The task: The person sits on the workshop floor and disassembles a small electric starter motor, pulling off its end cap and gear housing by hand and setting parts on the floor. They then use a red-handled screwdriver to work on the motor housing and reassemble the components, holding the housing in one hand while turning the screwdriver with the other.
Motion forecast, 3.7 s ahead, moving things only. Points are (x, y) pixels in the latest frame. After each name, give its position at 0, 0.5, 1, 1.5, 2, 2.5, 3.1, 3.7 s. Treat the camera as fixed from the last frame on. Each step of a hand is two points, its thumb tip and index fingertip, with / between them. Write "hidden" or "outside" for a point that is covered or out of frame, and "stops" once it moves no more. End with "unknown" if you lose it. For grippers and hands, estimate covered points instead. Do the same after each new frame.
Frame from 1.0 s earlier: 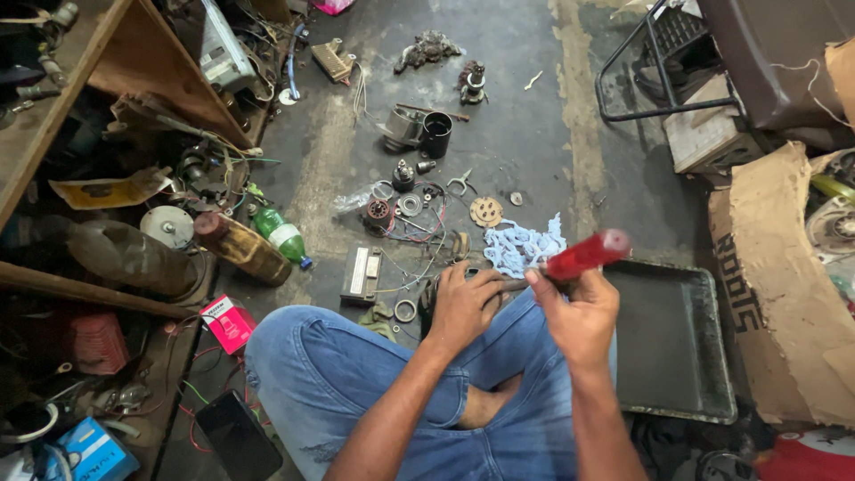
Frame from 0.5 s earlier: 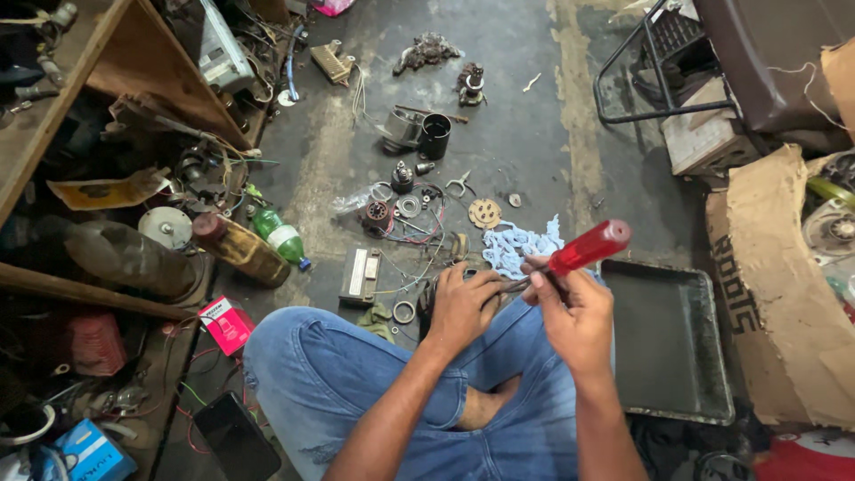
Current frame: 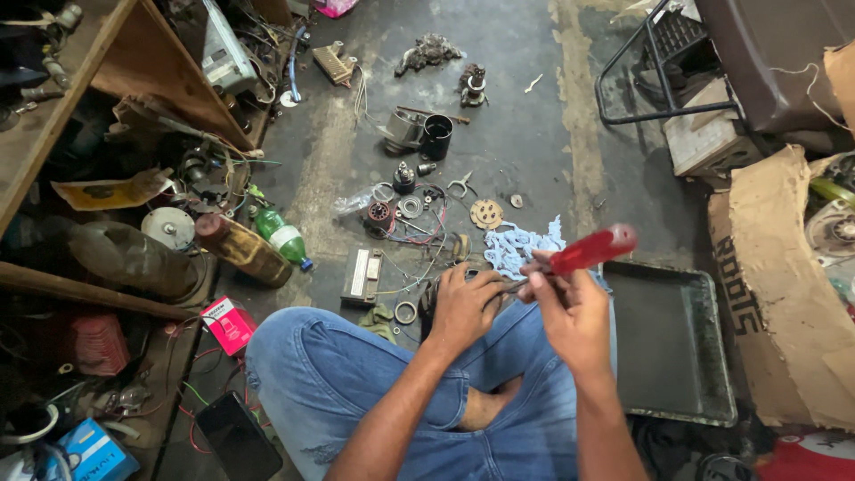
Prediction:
right hand: (536, 276)/(537, 256) (531, 273)/(545, 262) (534, 274)/(538, 262) (600, 246)/(618, 187) (589, 231)/(592, 199) (601, 226)/(616, 211) (591, 233)/(584, 224) (623, 213)/(608, 215)

